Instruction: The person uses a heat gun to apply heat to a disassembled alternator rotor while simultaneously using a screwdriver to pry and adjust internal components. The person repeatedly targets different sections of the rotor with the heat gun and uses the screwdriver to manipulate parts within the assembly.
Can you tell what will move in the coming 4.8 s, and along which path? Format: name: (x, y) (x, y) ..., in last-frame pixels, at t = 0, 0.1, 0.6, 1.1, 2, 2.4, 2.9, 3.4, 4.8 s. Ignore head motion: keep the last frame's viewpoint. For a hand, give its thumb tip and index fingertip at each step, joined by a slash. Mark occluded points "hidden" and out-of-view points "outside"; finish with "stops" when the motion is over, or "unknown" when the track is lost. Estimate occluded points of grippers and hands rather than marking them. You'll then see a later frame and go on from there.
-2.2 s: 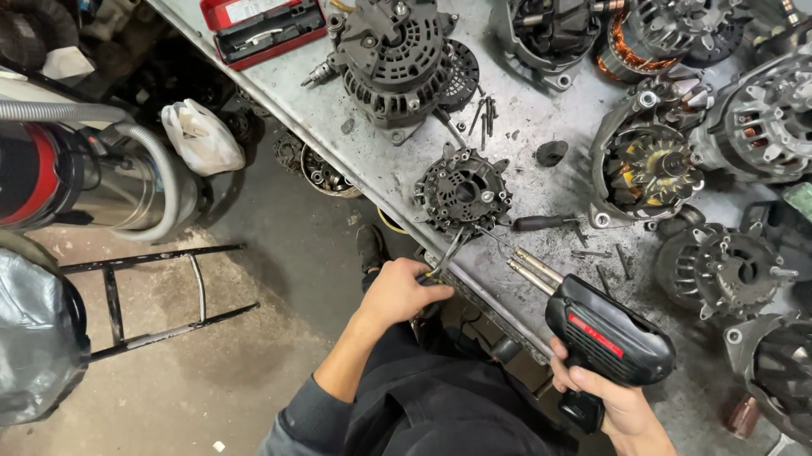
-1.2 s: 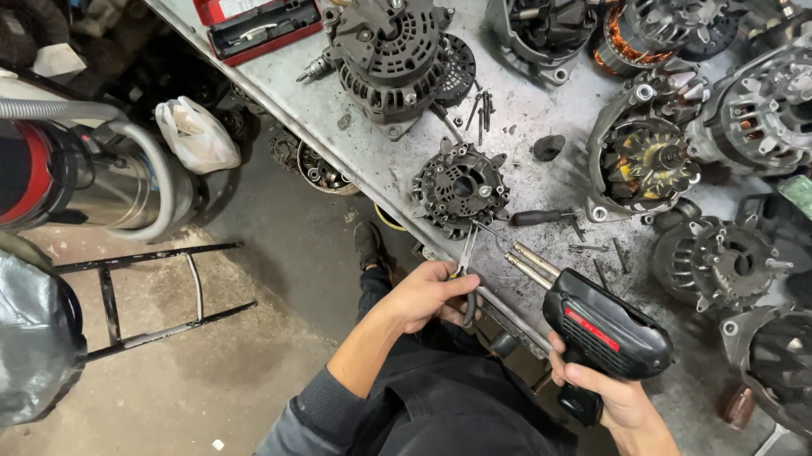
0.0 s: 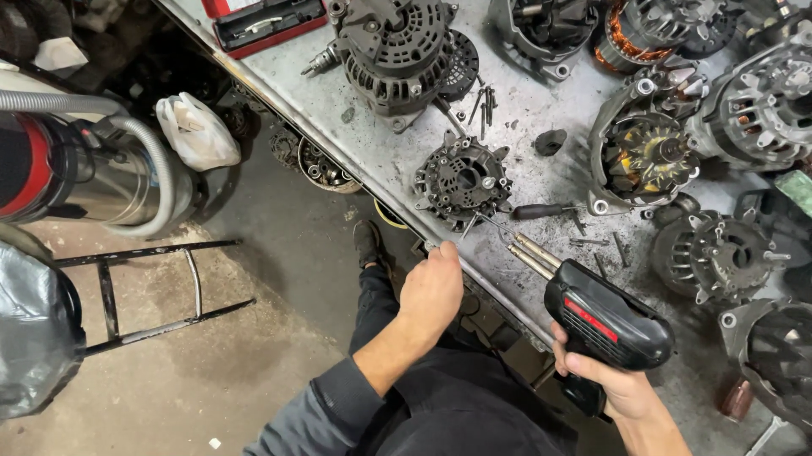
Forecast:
black soldering gun with red label: (605, 320) (606, 319) (611, 313) (622, 279) (622, 275) (623, 276) (620, 276) (618, 276) (631, 273)
left hand: (446, 268)/(445, 261) (446, 268)/(444, 261) (446, 268)/(445, 259) (441, 263)/(443, 256) (472, 267)/(478, 262) (460, 254)/(452, 265) (434, 252)/(435, 254) (435, 252)/(435, 253) (463, 249)/(450, 268)
right hand: (570, 364)/(568, 304) (571, 362)/(569, 304) (577, 361)/(576, 304) (611, 337)/(600, 294) (607, 334)/(594, 290) (609, 336)/(599, 295) (606, 336)/(596, 298) (605, 334)/(597, 298) (616, 335)/(604, 282)

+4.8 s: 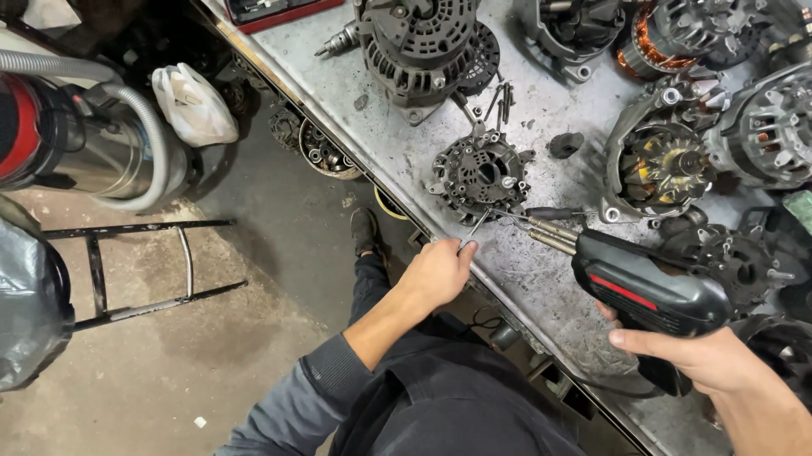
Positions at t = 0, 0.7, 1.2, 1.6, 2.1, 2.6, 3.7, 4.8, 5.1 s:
black soldering gun with red label: (642, 285) (632, 288) (623, 286) (630, 288) (632, 290) (631, 291) (625, 294) (614, 310) (615, 310)
needle-nose pliers with black and yellow handles: (467, 239) (464, 233) (452, 230) (465, 245) (464, 243) (456, 229) (452, 222) (459, 248) (454, 244)
left hand: (471, 248)/(455, 266) (451, 241)/(437, 244) (445, 254)/(435, 244) (480, 283)/(452, 267) (476, 259)/(470, 275) (434, 234)/(431, 236) (425, 232)/(425, 225) (451, 277)/(460, 269) (447, 271)/(454, 251)
right hand: (621, 347)/(613, 292) (614, 346)/(603, 300) (604, 344)/(597, 303) (608, 347)/(601, 293) (610, 349)/(603, 299) (608, 350)/(601, 298) (604, 353)/(595, 301) (586, 364)/(584, 315) (588, 364)/(584, 315)

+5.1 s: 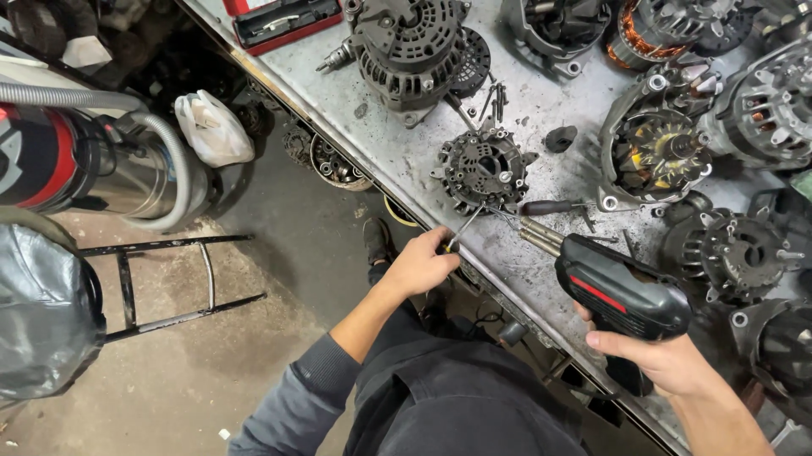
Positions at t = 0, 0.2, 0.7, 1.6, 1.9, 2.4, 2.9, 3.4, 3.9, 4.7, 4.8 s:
black soldering gun with red label: (618, 290) (620, 289) (619, 290) (621, 289) (622, 288) (601, 305) (573, 326) (572, 327) (582, 329) (574, 341) (567, 342)
needle-nose pliers with black and yellow handles: (455, 236) (450, 233) (447, 229) (444, 230) (438, 236) (439, 243) (434, 243) (437, 234) (442, 229) stops
left hand: (449, 262)/(456, 243) (443, 254)/(444, 241) (440, 242)/(429, 236) (438, 244)/(425, 240) (436, 249)/(424, 243) (437, 256)/(427, 250) (432, 257)/(422, 251) (436, 245)/(428, 238) (436, 238)/(426, 233) stops
right hand: (595, 346)/(587, 297) (596, 345)/(587, 296) (593, 345)/(586, 296) (596, 344)/(586, 291) (597, 342)/(588, 291) (577, 351)/(574, 315) (569, 373)/(567, 284) (557, 359)/(567, 285) (560, 366)/(575, 299) (542, 376)/(561, 311) (538, 373)/(561, 305)

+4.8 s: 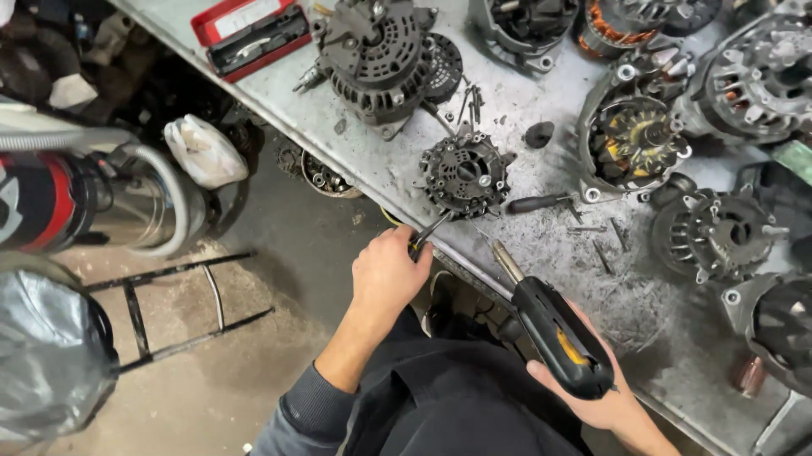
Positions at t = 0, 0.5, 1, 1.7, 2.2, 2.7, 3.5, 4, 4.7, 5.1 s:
black soldering gun with red label: (560, 337) (508, 353) (475, 357) (468, 360) (489, 362) (489, 363) (489, 362) (493, 363) (497, 360) (508, 373)
needle-nose pliers with black and yellow handles: (424, 234) (418, 201) (418, 193) (411, 207) (416, 209) (425, 211) (427, 212) (424, 220) stops
left hand: (425, 249)/(409, 245) (413, 216)/(403, 207) (409, 206)/(411, 190) (406, 220)/(405, 208) (408, 216)/(399, 208) (404, 215)/(404, 211) (398, 220)/(404, 215) (418, 228)/(413, 217) (423, 227)/(417, 234) (423, 240)/(413, 245)
right hand: (535, 370)/(550, 301) (472, 379)/(516, 317) (430, 376)/(491, 328) (424, 372)/(462, 342) (432, 376)/(465, 340) (430, 377)/(468, 337) (431, 377)/(469, 335) (435, 377)/(472, 337) (439, 377)/(472, 337) (449, 388)/(489, 344)

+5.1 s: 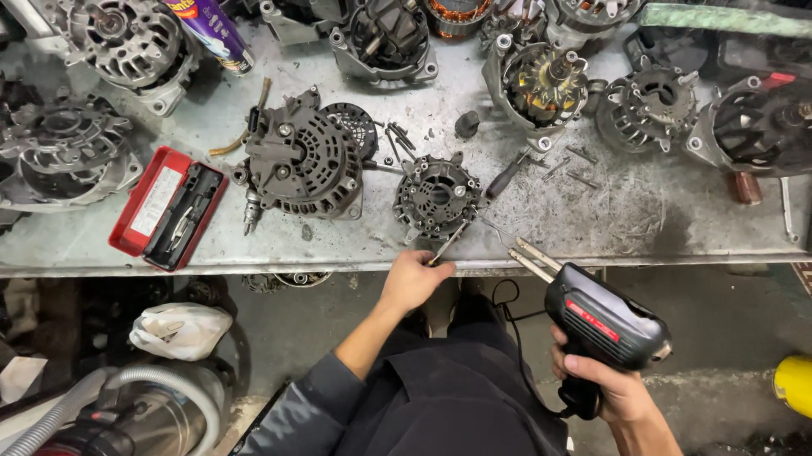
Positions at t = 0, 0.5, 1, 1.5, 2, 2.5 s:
black soldering gun with red label: (603, 320) (582, 313) stops
right hand: (571, 369)/(568, 309) (552, 360)/(548, 311) stops

